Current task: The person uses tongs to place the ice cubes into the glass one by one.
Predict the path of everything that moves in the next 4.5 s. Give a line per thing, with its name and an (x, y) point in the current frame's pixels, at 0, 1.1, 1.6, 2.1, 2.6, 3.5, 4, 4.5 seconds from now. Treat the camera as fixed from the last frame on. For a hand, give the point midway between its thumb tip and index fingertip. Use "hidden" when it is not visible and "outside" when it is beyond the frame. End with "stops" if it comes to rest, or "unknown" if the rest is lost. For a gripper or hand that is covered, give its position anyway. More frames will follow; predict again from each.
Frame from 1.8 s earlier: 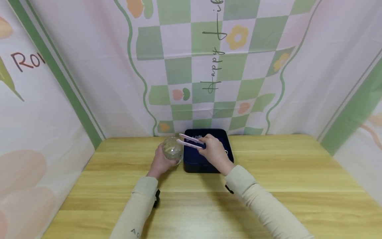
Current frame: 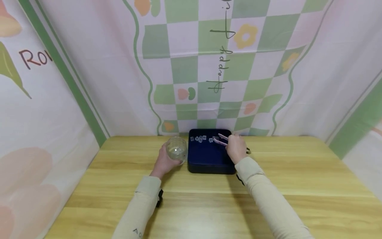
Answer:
pink and dark blue tongs: (225, 141) (222, 143) (222, 143) (222, 141) (220, 138) (199, 140) (193, 147) (192, 148)
clear ice cube: (215, 140) (213, 141) (213, 140) (211, 137) (208, 132) (185, 136) (179, 143) (178, 145)
right hand: (238, 145) (235, 146) (235, 147) (234, 146) (232, 141) (213, 143) (205, 149) (204, 151)

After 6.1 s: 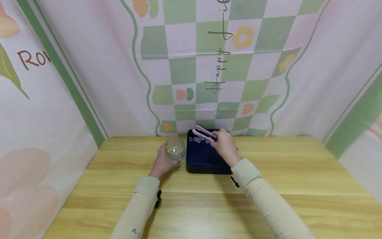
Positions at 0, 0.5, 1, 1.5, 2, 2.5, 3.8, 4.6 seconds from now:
pink and dark blue tongs: (207, 134) (216, 139) (216, 142) (215, 144) (215, 144) (216, 143) (195, 139) (189, 147)
clear ice cube: (207, 141) (207, 141) (207, 141) (206, 141) (206, 141) (205, 140) (181, 134) (176, 144)
right hand: (219, 139) (228, 144) (228, 146) (228, 147) (228, 149) (228, 147) (208, 142) (201, 149)

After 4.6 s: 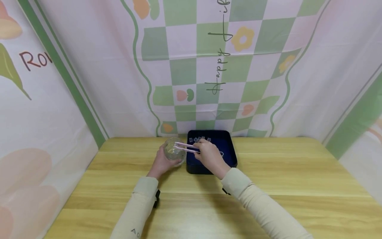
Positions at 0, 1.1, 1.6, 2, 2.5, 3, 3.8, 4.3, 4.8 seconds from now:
pink and dark blue tongs: (190, 148) (191, 148) (193, 144) (210, 138) (216, 140) (216, 141) (215, 143) stops
right hand: (202, 149) (203, 150) (206, 147) (222, 142) (227, 144) (227, 146) (227, 148) stops

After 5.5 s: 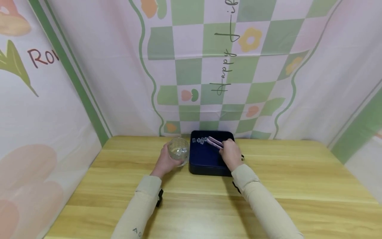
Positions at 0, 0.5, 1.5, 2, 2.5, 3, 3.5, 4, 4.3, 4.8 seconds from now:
pink and dark blue tongs: (218, 144) (218, 139) (198, 143) (193, 149) (193, 149) (194, 146) (202, 139) (214, 138) (215, 141) (212, 144)
clear ice cube: (209, 139) (208, 133) (183, 138) (180, 144) (179, 145) hidden hidden hidden hidden hidden
right hand: (230, 149) (231, 143) (210, 146) (206, 151) (205, 152) (207, 150) (215, 143) (226, 142) (227, 144) (225, 147)

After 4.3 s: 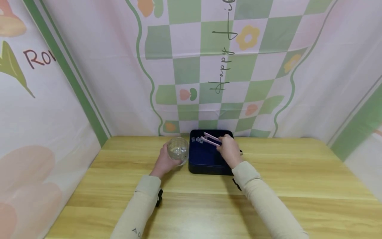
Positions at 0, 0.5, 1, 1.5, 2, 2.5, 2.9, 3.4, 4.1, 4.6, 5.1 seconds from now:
pink and dark blue tongs: (214, 140) (211, 143) (210, 143) (209, 144) (209, 146) (210, 145) (211, 142) (207, 137) (193, 146) (193, 146) (193, 143)
clear ice cube: (201, 141) (201, 141) (201, 141) (199, 142) (199, 142) (199, 143) (200, 139) (194, 133) (179, 142) (179, 144) hidden
right hand: (226, 143) (224, 146) (222, 146) (222, 147) (221, 148) (222, 148) (224, 146) (220, 141) (206, 148) stops

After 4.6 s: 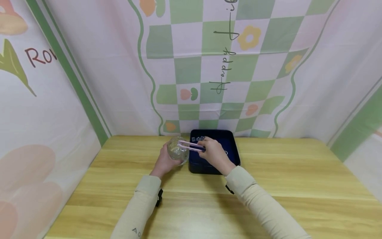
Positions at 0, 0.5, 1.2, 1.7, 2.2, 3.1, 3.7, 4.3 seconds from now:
pink and dark blue tongs: (193, 146) (193, 143) (210, 136) (215, 139) (215, 140) (213, 141) (213, 140) (211, 143)
right hand: (205, 148) (206, 147) (222, 139) (227, 142) (226, 143) (226, 143) stops

